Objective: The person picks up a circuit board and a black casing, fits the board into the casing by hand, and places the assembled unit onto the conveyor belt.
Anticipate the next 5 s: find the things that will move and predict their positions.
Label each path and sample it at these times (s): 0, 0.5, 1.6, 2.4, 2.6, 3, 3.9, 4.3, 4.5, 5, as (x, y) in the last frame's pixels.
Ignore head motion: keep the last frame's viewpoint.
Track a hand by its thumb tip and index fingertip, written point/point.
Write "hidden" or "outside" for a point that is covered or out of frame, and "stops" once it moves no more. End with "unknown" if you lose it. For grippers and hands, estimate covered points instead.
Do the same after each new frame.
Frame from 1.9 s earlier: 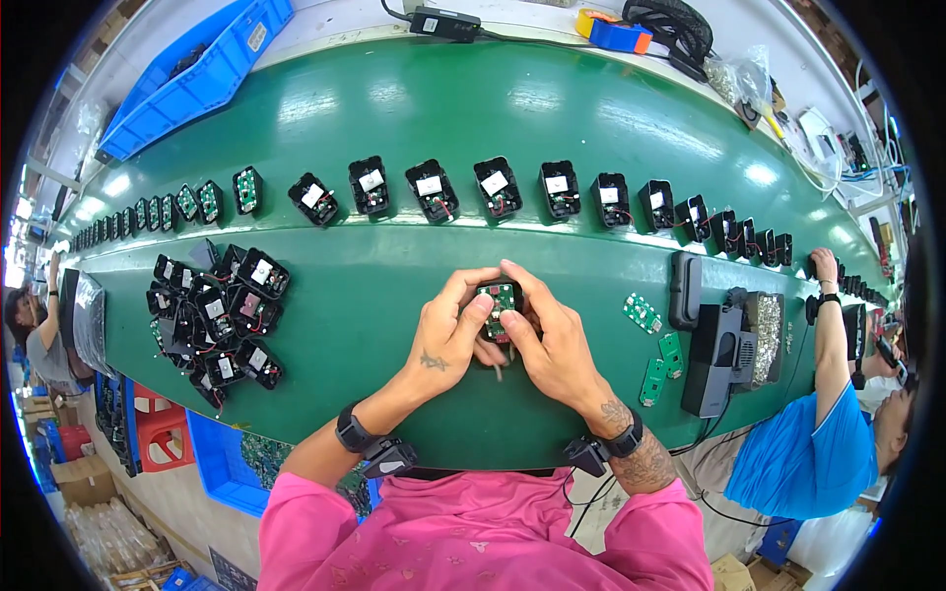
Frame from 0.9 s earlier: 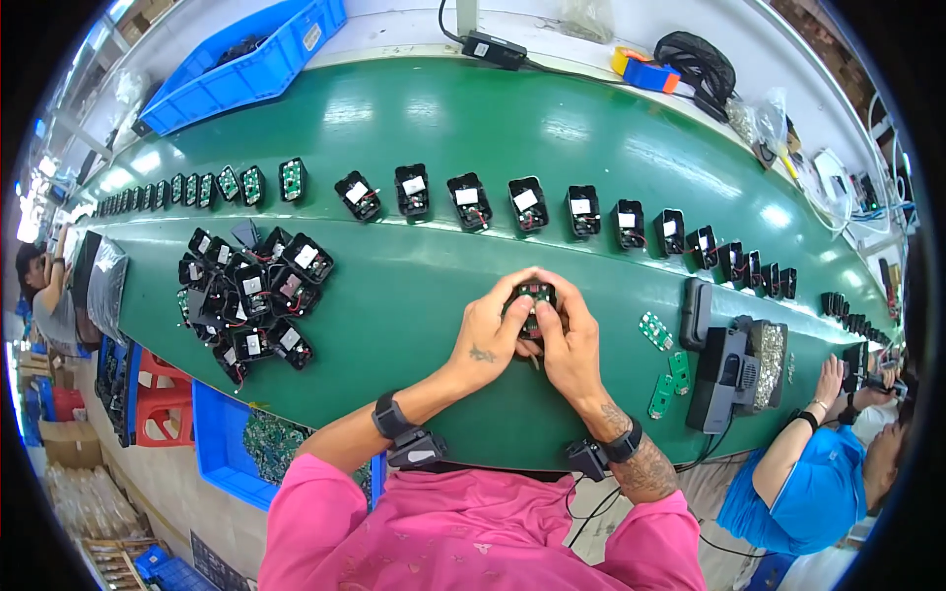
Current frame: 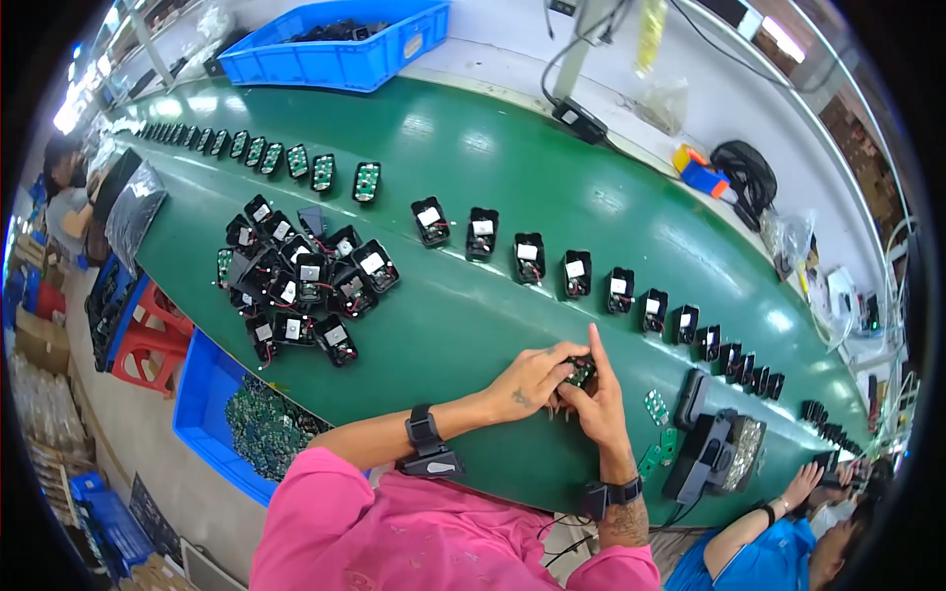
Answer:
black casing with fitted circuit board: (578, 371) (407, 236) hidden (419, 177) stops
black casing with wires: (482, 235) (482, 235) (437, 243) (527, 255) (516, 269) (456, 361) (456, 344) stops
black casing with wires: (529, 259) (529, 259) (529, 259) (529, 259) (529, 259) (563, 255) (587, 388) (593, 360) (588, 359) (605, 366)
green circuit board: (649, 461) (649, 461) (649, 461) (649, 461) (649, 461) (649, 461) (645, 476) (625, 411) (581, 408) (623, 389)
left hand: (570, 364)/(585, 347) (399, 226)/(413, 205) (432, 192)/(428, 166) (526, 291)/(537, 230) (518, 301)/(527, 242) (461, 379)/(487, 319) (583, 416)/(600, 344) (592, 398)/(600, 345) (592, 393)/(595, 326) (603, 404)/(607, 387)
right hand: (566, 386)/(591, 325) (511, 304)/(511, 229) (424, 266)/(453, 209) (568, 318)/(594, 290) (572, 323)/(595, 300) (554, 275)/(584, 250) (646, 478)/(668, 456) (630, 416)/(630, 402) (602, 409)/(603, 396) (623, 392)/(620, 387)

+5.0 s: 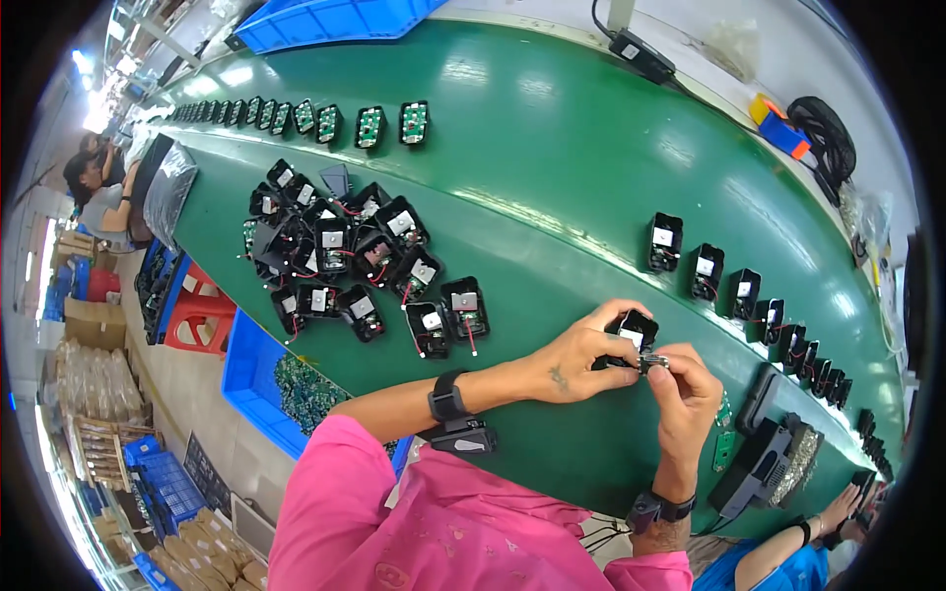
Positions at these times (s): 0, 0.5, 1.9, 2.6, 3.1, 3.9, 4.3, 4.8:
black casing with wires: (630, 338) (609, 322) (628, 338) (621, 325) (633, 330) (628, 342) (631, 345) (629, 335)
green circuit board: (652, 361) (650, 344) (616, 345) (624, 337) (622, 350) (623, 358) (624, 363) (634, 350)
left hand: (627, 379)/(632, 360) (619, 362)/(624, 356) (618, 357)/(635, 305) (615, 350)/(626, 300) (609, 354)/(645, 327) (610, 369)/(642, 331) (610, 373)/(649, 337) (605, 359)/(642, 325)
right hand: (649, 369)/(647, 363) (666, 348)/(650, 323) (626, 360)/(629, 344) (635, 359)/(639, 357) (631, 366)/(633, 367) (633, 377)/(636, 375) (634, 383)/(637, 380) (628, 369)/(633, 369)

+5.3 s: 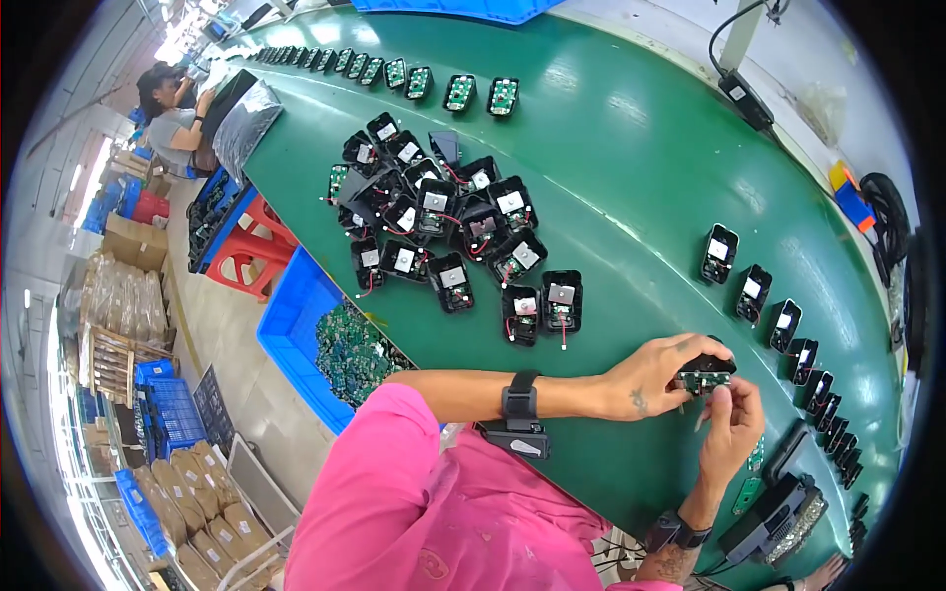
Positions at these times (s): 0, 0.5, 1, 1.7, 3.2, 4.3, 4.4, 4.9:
black casing with wires: (705, 371) (708, 371) (709, 363) (704, 368) (701, 369) (640, 186) (612, 168) (643, 177)
green circuit board: (704, 381) (698, 400) (700, 377) (704, 370) (700, 370) (640, 184) (613, 166) (643, 175)
left hand: (688, 391)/(728, 352) (682, 396)/(716, 360) (677, 368)/(711, 342) (694, 358)/(703, 339) (694, 351)/(704, 336) (628, 169)/(632, 161) (603, 153)/(606, 136) (676, 266)/(713, 213)
right hand: (723, 387)/(718, 392) (708, 387)/(705, 419) (694, 390)/(691, 399) (696, 379)/(716, 355) (693, 378)/(722, 343) (673, 375)/(696, 352) (676, 370)/(692, 353) (741, 458)/(764, 439)

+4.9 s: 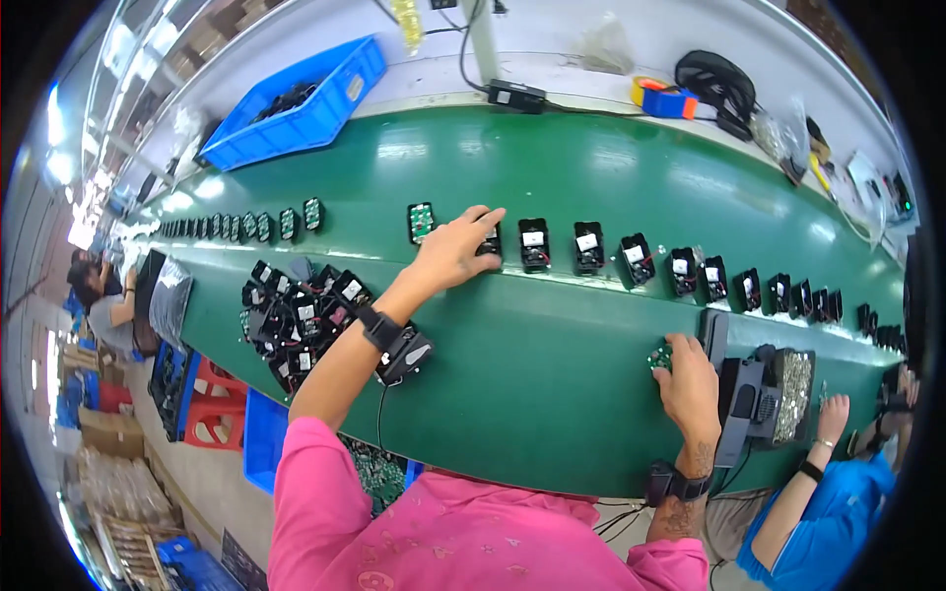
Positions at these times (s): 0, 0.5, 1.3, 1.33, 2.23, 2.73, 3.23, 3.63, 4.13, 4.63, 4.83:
black casing with wires: (486, 241) (480, 243) (550, 339) (551, 339) (564, 332) (566, 318) (576, 327) (563, 315) (566, 310) stops
green circuit board: (661, 356) (599, 346) (573, 390) (574, 390) (575, 351) (575, 337) (570, 344) (572, 334) (570, 342) stops
left hand: (493, 267)/(500, 210) (501, 268)/(485, 213) (565, 377)/(586, 320) (565, 378)/(587, 324) (559, 360)/(580, 347) (565, 356)/(567, 305) (572, 360)/(582, 318) (562, 352)/(566, 310) (558, 352)/(574, 312) stops
right hand: (661, 375)/(671, 345) (602, 343)/(610, 335) (572, 386)/(564, 367) (574, 384)/(566, 363) (589, 348)/(590, 327) (586, 344)/(596, 325) (575, 355)/(573, 344) (585, 348)/(586, 344) (584, 356)/(588, 354) (588, 360)/(591, 361) (589, 359)/(592, 360)

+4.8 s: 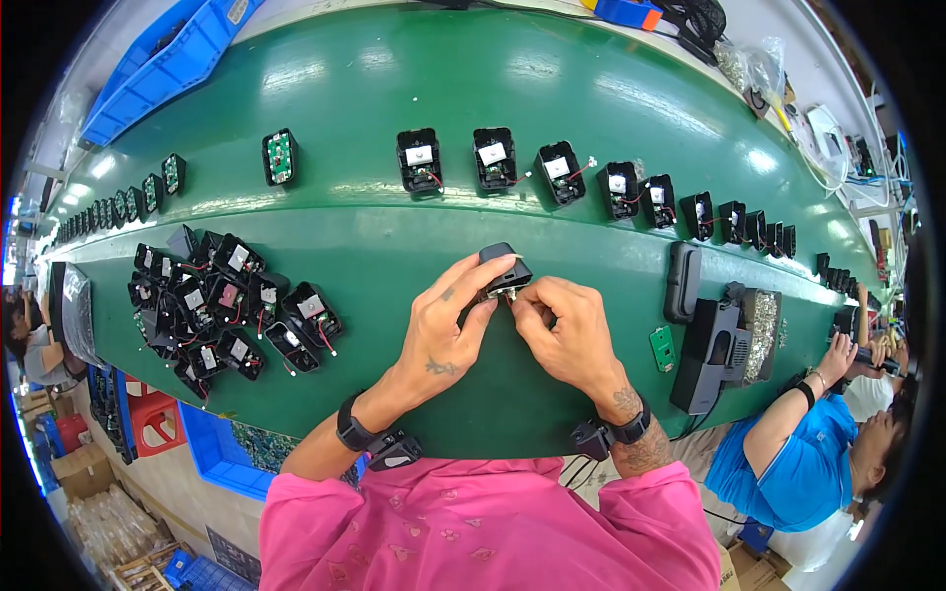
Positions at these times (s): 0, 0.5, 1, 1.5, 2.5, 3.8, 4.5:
black casing with wires: (504, 269) (506, 272) (500, 266) (501, 275) (509, 280) (492, 288) hidden
green circuit board: (503, 291) (511, 292) (513, 280) (527, 289) (511, 283) (492, 290) hidden
left hand: (487, 304)/(506, 258) (491, 308)/(512, 263) (499, 303)/(492, 240) (502, 309)/(498, 243) (493, 301)/(496, 244) (473, 282)/(474, 260) (353, 164)/(351, 94)
right hand: (522, 305)/(526, 305) (521, 304)/(527, 306) (532, 285)/(541, 278) (538, 286)/(538, 306) (521, 298)/(532, 318) (500, 309)/(505, 249) (488, 323)/(487, 303)

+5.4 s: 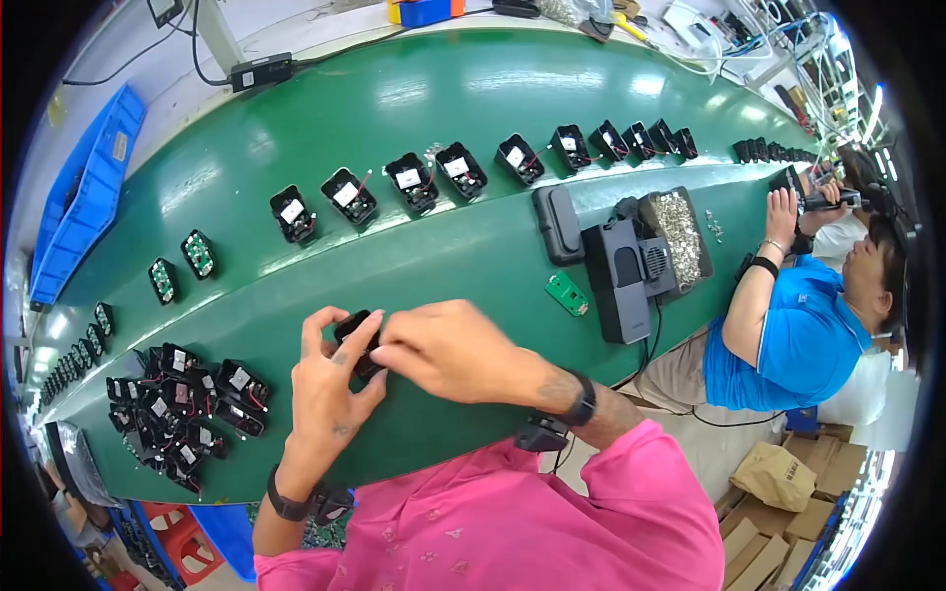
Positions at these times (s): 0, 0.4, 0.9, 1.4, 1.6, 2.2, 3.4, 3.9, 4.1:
black casing with wires: (359, 344) (373, 320) (344, 316) (347, 318) (345, 317) (366, 334) (359, 322) (349, 307) (353, 306)
green circuit board: (566, 293) (558, 290) (385, 339) (375, 323) (373, 320) (364, 331) (364, 330) (369, 328) (374, 327)
left hand: (374, 375)/(373, 316) (375, 342)/(391, 321) (356, 326)/(372, 321) (368, 339)/(363, 316) (377, 344)/(339, 284) (371, 337)/(363, 293) (369, 333)/(354, 291) (360, 337)/(338, 295) (366, 338)/(345, 294)
right hand: (392, 350)/(407, 340) (555, 295)/(561, 273) (389, 329)/(393, 331) (373, 305)/(392, 320) (377, 307)/(395, 320) (375, 329)/(362, 316) (374, 335)/(363, 330) (380, 339)/(383, 335) (387, 338)/(392, 338)

